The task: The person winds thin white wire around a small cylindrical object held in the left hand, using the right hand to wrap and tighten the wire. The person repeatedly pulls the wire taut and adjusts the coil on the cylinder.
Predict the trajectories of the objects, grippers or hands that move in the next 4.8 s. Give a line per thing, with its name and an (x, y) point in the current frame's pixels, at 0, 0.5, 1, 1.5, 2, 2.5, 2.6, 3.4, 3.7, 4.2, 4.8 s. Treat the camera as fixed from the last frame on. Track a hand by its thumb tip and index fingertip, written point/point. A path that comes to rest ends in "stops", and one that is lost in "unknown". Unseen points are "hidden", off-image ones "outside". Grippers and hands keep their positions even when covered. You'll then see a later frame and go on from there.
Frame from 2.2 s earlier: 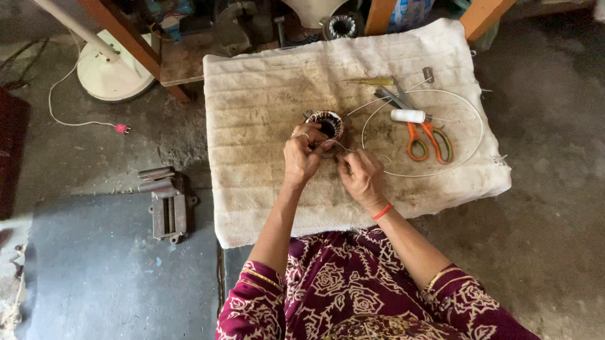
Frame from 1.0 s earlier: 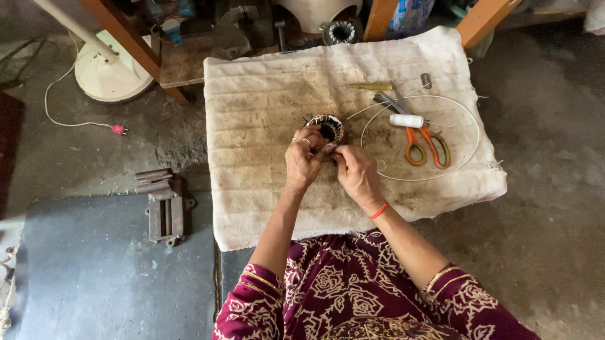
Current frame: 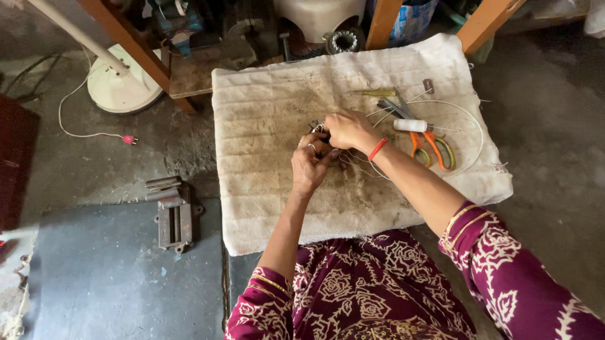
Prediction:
thin white binding thread: (354, 162) (353, 163) (355, 161) (354, 160) (353, 156) (359, 136) (353, 145) (350, 150) (342, 159) (339, 171) (345, 170)
right hand: (340, 137)/(336, 135) (328, 140)/(328, 136) (332, 138)/(323, 136) (341, 139)/(330, 135) (336, 108)/(340, 106) (389, 108)/(398, 110) (370, 124)/(378, 123) (359, 139)/(367, 140) (348, 153)/(357, 153) (341, 166)/(347, 165) (361, 180)/(347, 164)

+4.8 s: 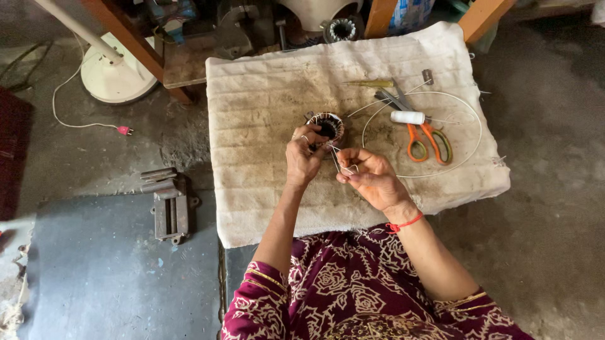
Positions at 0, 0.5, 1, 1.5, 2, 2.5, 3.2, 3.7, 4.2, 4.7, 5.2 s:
thin white binding thread: (341, 162) (345, 157) (364, 148) (391, 146) (344, 143) (329, 140) (330, 159) (333, 144) (335, 142) (332, 159) (327, 147)
right hand: (356, 173)/(343, 156) (365, 167)/(355, 152) (407, 154)/(395, 134) (441, 140)/(455, 118) (349, 145)/(347, 155) (335, 108)/(333, 121) (318, 185)/(321, 188) (345, 123)/(343, 137) (335, 103)/(337, 120) (325, 171)/(327, 181) (330, 122)/(329, 136)

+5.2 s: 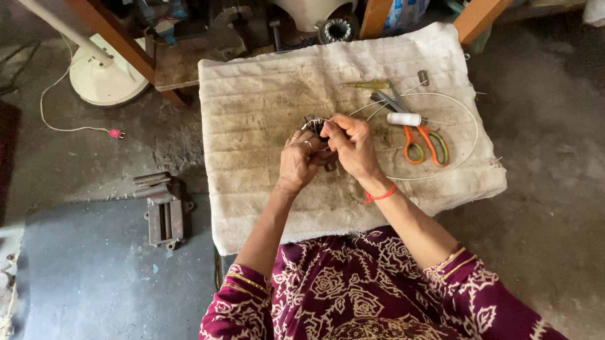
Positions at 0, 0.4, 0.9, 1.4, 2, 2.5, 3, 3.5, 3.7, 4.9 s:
thin white binding thread: (323, 149) (327, 159) (347, 184) (359, 198) (375, 198) (410, 168) (435, 167) (366, 173) (360, 174) (342, 163)
right hand: (326, 124)/(326, 138) (327, 167)/(325, 171) (365, 201)/(377, 205) (380, 155)/(385, 153) (439, 157)/(438, 152) (501, 160)/(498, 152) (586, 144)/(576, 153) (391, 156)/(389, 161) (373, 157)/(372, 164) (339, 157)/(342, 160)

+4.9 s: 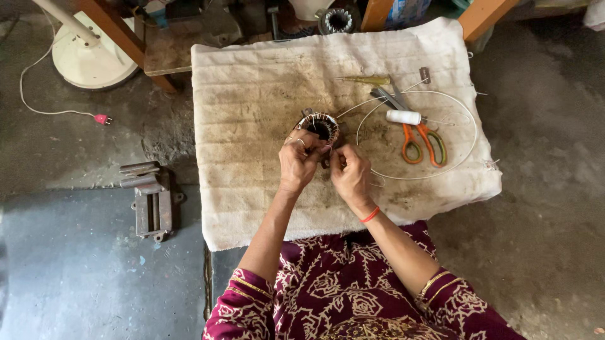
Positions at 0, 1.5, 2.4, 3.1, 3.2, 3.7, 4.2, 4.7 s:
thin white binding thread: (337, 159) (349, 166) (352, 163) (342, 157) (340, 155) (339, 154) (338, 154) (336, 159)
right hand: (334, 153)/(337, 155) (368, 155)/(371, 151) (377, 168)/(371, 150) (352, 159)/(360, 161) (350, 156)/(356, 158) (345, 158)/(351, 159) (344, 159)/(348, 159) (341, 166)/(342, 164)

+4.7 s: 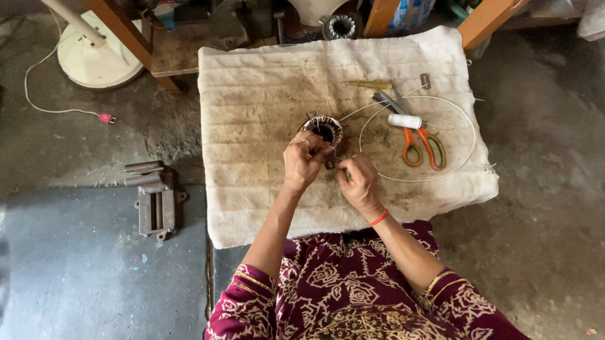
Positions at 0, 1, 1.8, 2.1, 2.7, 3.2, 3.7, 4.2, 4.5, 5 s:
thin white binding thread: (337, 161) (339, 154) (357, 174) (359, 169) (352, 160) (352, 159) (348, 155) (345, 156) (344, 156) (364, 129)
right hand: (342, 168)/(343, 166) (342, 157)/(342, 144) (337, 165)/(330, 157) (329, 157)/(321, 139) (328, 148)/(328, 151) (321, 137)/(327, 143) (325, 138)/(314, 133) (324, 134)/(317, 132) (335, 130)/(326, 128) (438, 95)/(442, 99)

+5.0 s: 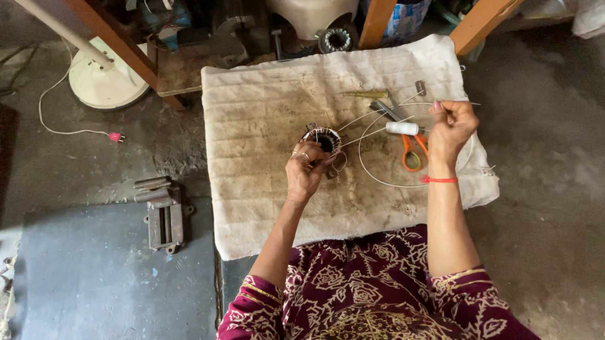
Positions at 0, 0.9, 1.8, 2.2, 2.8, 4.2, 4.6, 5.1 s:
thin white binding thread: (364, 136) (342, 153) (339, 164) (341, 159) (420, 149) (348, 172) (322, 163) (331, 164)
right hand: (435, 100)/(440, 104) (355, 138)/(361, 140) (348, 164)/(345, 166) (348, 161)/(343, 158) (525, 134)/(497, 150) (314, 125)/(320, 138) (321, 179)/(323, 188) (340, 168)/(342, 168)

